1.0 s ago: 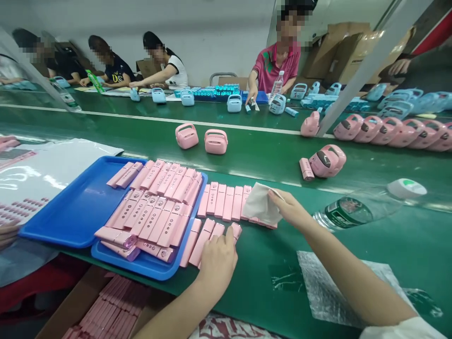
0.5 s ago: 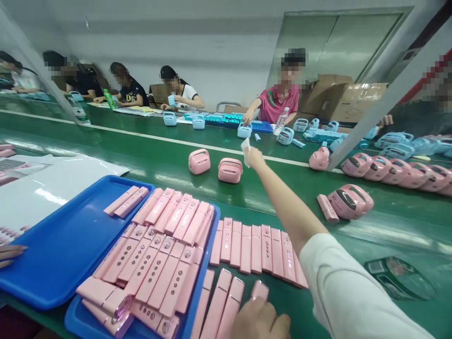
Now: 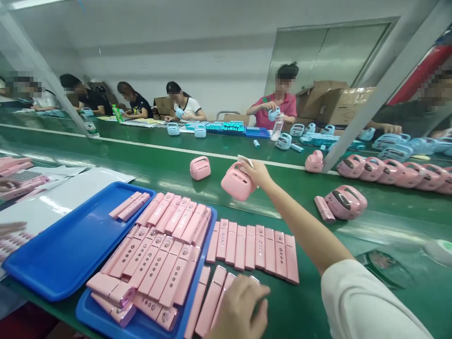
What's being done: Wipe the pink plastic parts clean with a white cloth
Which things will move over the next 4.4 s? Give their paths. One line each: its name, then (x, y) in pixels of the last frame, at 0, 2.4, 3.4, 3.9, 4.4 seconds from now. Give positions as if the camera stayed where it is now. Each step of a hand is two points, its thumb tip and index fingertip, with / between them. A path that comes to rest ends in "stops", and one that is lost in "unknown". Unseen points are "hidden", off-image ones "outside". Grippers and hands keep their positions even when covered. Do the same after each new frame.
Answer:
white cloth: (245, 161) (360, 260) (366, 269) (325, 294) (348, 243)
pink toy speaker with handle: (238, 182) (325, 309) (319, 301) (288, 275) (300, 277)
left hand: (260, 298)/(268, 290) (287, 274)/(298, 265) outside/(310, 284) (306, 318)/(277, 260) (298, 303)/(292, 268)
right hand: (241, 162)/(241, 171) (361, 265)/(324, 249) (373, 282)/(325, 252) (320, 331)/(324, 292) (378, 242)/(346, 239)

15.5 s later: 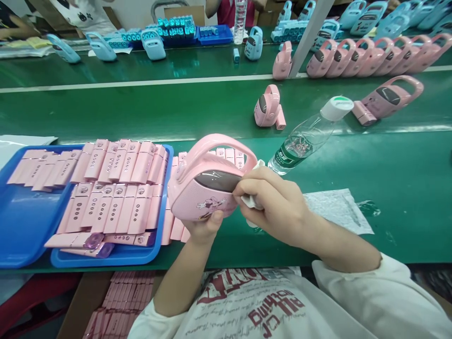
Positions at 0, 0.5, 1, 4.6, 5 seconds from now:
white cloth: (251, 196) (253, 192) (255, 195) (259, 160) (238, 176)
pink toy speaker with handle: (208, 181) (206, 181) hidden (227, 171) (222, 169)
right hand: (244, 196)/(236, 198) (242, 197)/(238, 199) (246, 193)/(240, 199) (258, 162)/(254, 137) (233, 196)/(215, 188)

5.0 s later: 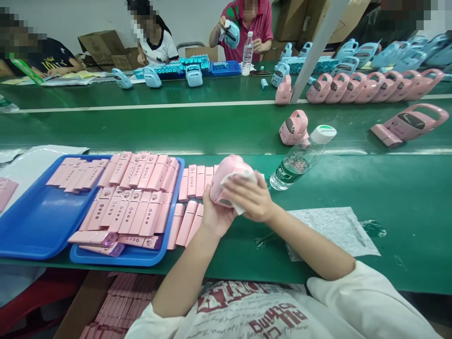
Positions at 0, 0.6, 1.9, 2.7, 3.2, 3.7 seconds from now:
white cloth: (240, 186) hidden (324, 174) (287, 131) (271, 134) (257, 137)
pink toy speaker with handle: (227, 181) (237, 185) (278, 165) (277, 124) (263, 123) (248, 123)
left hand: (212, 183)/(231, 182) (236, 201)/(234, 184) (245, 207)/(229, 177) (244, 214)/(246, 193) (243, 213)/(246, 197) (249, 190)/(244, 176)
right hand: (235, 204)/(220, 195) (249, 164)/(242, 167) (310, 145)/(304, 142) (285, 112)/(287, 115) unknown

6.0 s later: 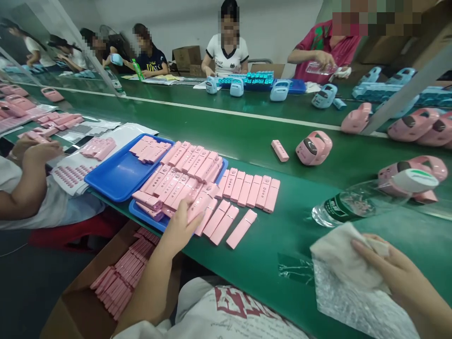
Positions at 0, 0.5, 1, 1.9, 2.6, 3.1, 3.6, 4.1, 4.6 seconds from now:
white cloth: (350, 256) (306, 205) (268, 222) (292, 222) (305, 217) (260, 244) (303, 219) (278, 235) (276, 239)
pink stick microphone: (201, 202) (277, 221) (272, 218) (266, 214) (264, 219) (262, 217) (257, 220) (259, 226) (259, 229)
left hand: (202, 211)/(197, 202) (270, 202)/(285, 219) (249, 200)/(278, 218) (269, 212)/(270, 210) (268, 208)/(274, 219) (262, 202)/(276, 225) (263, 203)/(279, 217) (266, 228)/(272, 217) (147, 207)/(152, 190)
right hand: (346, 240)/(347, 239) (300, 219)/(291, 202) (269, 237)/(255, 225) (299, 211)/(296, 208) (320, 212)/(316, 206) (264, 257)/(246, 244) (312, 213)/(302, 207) (279, 228)/(271, 211) (279, 231)/(269, 219)

